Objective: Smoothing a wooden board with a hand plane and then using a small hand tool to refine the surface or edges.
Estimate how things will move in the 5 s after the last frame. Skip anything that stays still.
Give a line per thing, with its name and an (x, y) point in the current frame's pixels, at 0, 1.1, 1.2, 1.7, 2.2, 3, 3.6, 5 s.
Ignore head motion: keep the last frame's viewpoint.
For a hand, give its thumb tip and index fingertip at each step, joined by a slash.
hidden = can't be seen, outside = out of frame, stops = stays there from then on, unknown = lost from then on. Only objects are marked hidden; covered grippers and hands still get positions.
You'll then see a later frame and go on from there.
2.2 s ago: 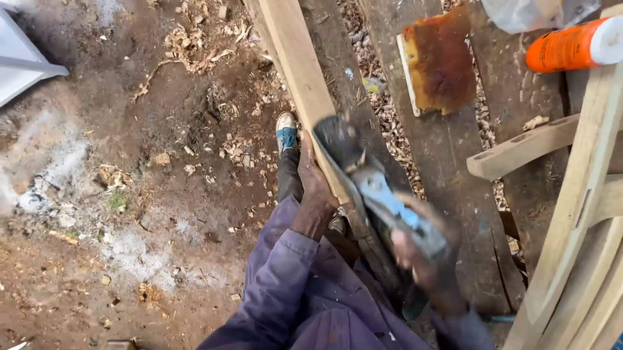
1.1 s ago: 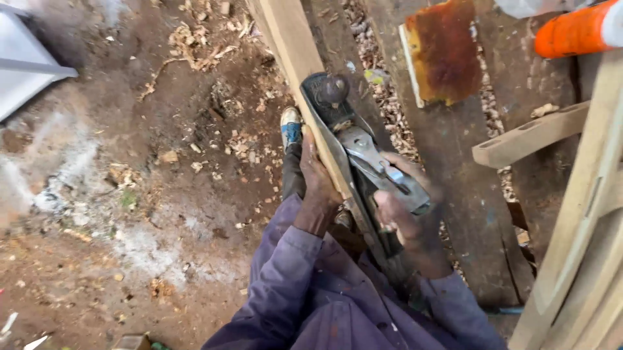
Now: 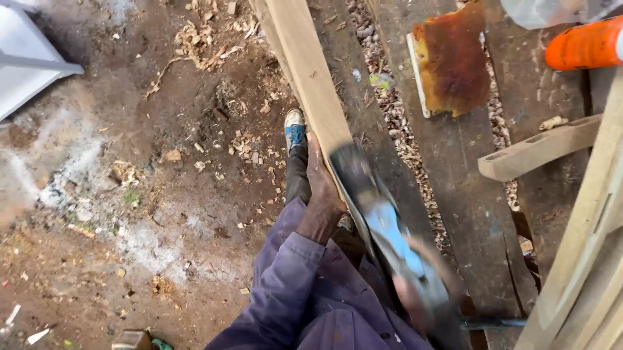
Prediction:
curved wooden board: (313, 78) (310, 73) (315, 72) (313, 85) (308, 82) (286, 69) (295, 71) (294, 74)
metal hand plane: (389, 233) (387, 231) (386, 219) (386, 198) (388, 198) (414, 232) (414, 232) (361, 217)
left hand: (306, 129)/(333, 127) (325, 155)/(358, 155) (325, 147)/(356, 147) (317, 145)/(358, 148) (317, 144)/(337, 137) (272, 122)/(348, 142) (292, 143)/(343, 147) (307, 132)/(344, 130)
right hand: (402, 274)/(408, 236) (410, 288)/(413, 243) (400, 269)/(406, 227) (407, 242)/(412, 206) (409, 238)/(412, 206) (411, 258)/(422, 229) (415, 258)/(425, 225) (391, 261)/(393, 217)

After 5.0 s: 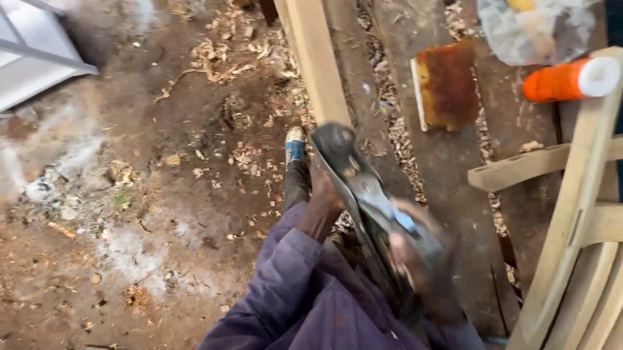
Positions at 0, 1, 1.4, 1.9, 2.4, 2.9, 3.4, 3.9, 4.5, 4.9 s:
curved wooden board: (321, 83) (323, 80) (326, 81) outside outside (299, 41) (263, 62) (250, 66) (236, 43) (227, 39)
metal hand plane: (375, 202) (378, 196) (388, 138) (416, 147) (413, 204) (424, 210) (429, 215) (426, 206) (424, 213) (419, 207)
left hand: (327, 132)/(358, 137) (320, 133)/(359, 136) (318, 134)/(339, 138) (313, 59)/(348, 92) (283, 57)/(332, 96) (262, 95)/(330, 132) (228, 108)/(286, 144) (226, 101)/(292, 131) (208, 64)/(273, 89) (199, 59)/(249, 62)
right hand: (401, 239)/(402, 205) (397, 244)/(403, 207) (401, 169)/(407, 155) (422, 173)/(428, 154) (446, 219)/(437, 222) (464, 222)/(441, 223) (473, 229)/(439, 230) (466, 223)/(451, 221) (468, 225)/(437, 231) (461, 223)/(436, 225)

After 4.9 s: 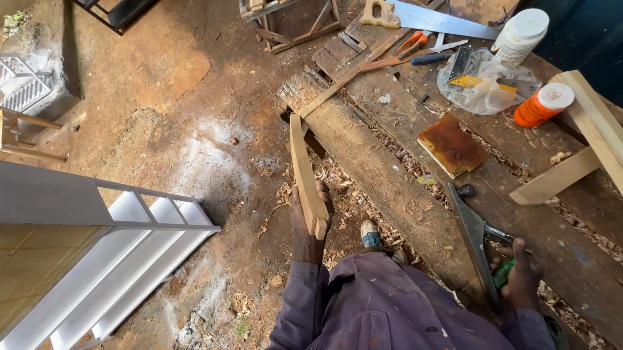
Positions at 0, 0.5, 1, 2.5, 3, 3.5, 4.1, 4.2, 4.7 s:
curved wooden board: (304, 173) (293, 183) (301, 180) (279, 188) (293, 179) (310, 189) (350, 204) (353, 203) (385, 184)
metal hand plane: (477, 238) (480, 238) hidden (477, 255) (600, 249) (588, 250) (588, 262) stops
left hand: (293, 187)/(316, 180) (290, 204)/(313, 203) (324, 199)/(313, 180) (293, 190)/(296, 183) (292, 168)/(302, 165) (291, 168)/(304, 162) (291, 167)/(317, 158) (294, 167)/(318, 159) (404, 205)/(417, 215)

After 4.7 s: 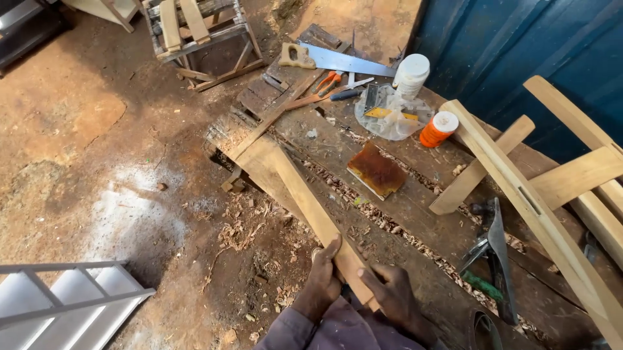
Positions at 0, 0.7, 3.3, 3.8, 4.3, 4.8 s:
curved wooden board: (319, 219) (281, 231) hidden (289, 234) (286, 240) (270, 229)
red and black spokeshave: (589, 246) (589, 246) (611, 279) (455, 246) (326, 250) (311, 261)
left hand: (340, 236)/(354, 244) (290, 261)/(309, 274) unknown
right hand: (360, 270)/(380, 289) (356, 271)/(366, 287) (609, 288)/(621, 301) (466, 263)/(461, 255) (321, 268)/(325, 262) (294, 271)/(315, 298)

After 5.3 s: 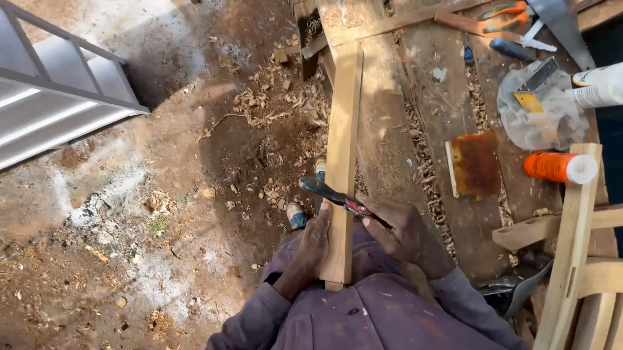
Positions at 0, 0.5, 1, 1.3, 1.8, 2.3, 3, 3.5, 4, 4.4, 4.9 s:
curved wooden board: (342, 156) (345, 158) (341, 163) (341, 163) (341, 163) (341, 163) (338, 154) (345, 146) (348, 132) stops
red and black spokeshave: (352, 205) (348, 197) (352, 150) (350, 238) (354, 76) (406, 46) (385, 135) (350, 158) (356, 157) (360, 72) (353, 100)
left hand: (328, 213)/(338, 223) (333, 222)/(336, 205) (322, 178)/(294, 154) (325, 248)/(331, 229) (332, 74)/(334, 72) (354, 90)/(340, 108) (358, 160)/(343, 166) (370, 167)/(358, 168) (332, 162)/(325, 149) (333, 72)/(336, 62) (330, 99)/(328, 86)
right hand: (360, 221)/(352, 202) (366, 206)/(356, 185) (367, 155)/(357, 137) (368, 239)/(356, 216) (366, 82)/(364, 81) (407, 59)/(399, 65) (390, 148)/(380, 169) (362, 164)/(358, 148) (372, 164)/(367, 142) (374, 78)/(371, 67) (367, 99)/(364, 88)

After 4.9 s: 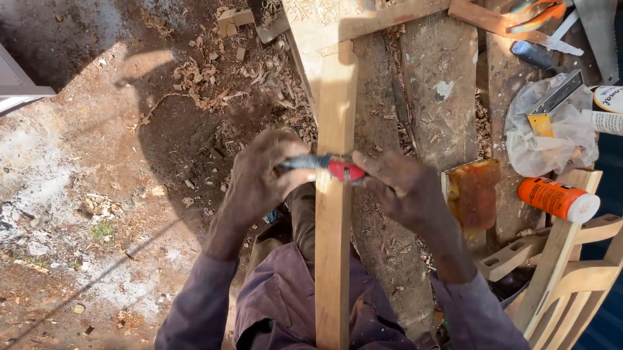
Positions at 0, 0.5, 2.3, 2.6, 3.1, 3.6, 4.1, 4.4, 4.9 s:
curved wooden board: (334, 194) (334, 194) (334, 194) (334, 194) (348, 205) (347, 227) (352, 216) (350, 195) (352, 214)
red and black spokeshave: (343, 169) (350, 42) (376, 47) (402, 150) (345, 313) (369, 230) (370, 228) (348, 329) (388, 139)
left hand: (310, 164)/(307, 143) (322, 42)/(324, 34) unknown
right hand: (363, 172)/(358, 153) (367, 63)/(365, 37) (386, 76)/(380, 66) (398, 173)/(387, 155) (354, 333)/(353, 303) (380, 253)/(381, 229) (392, 251)/(384, 228) (373, 337)/(364, 312) (402, 156)/(395, 135)

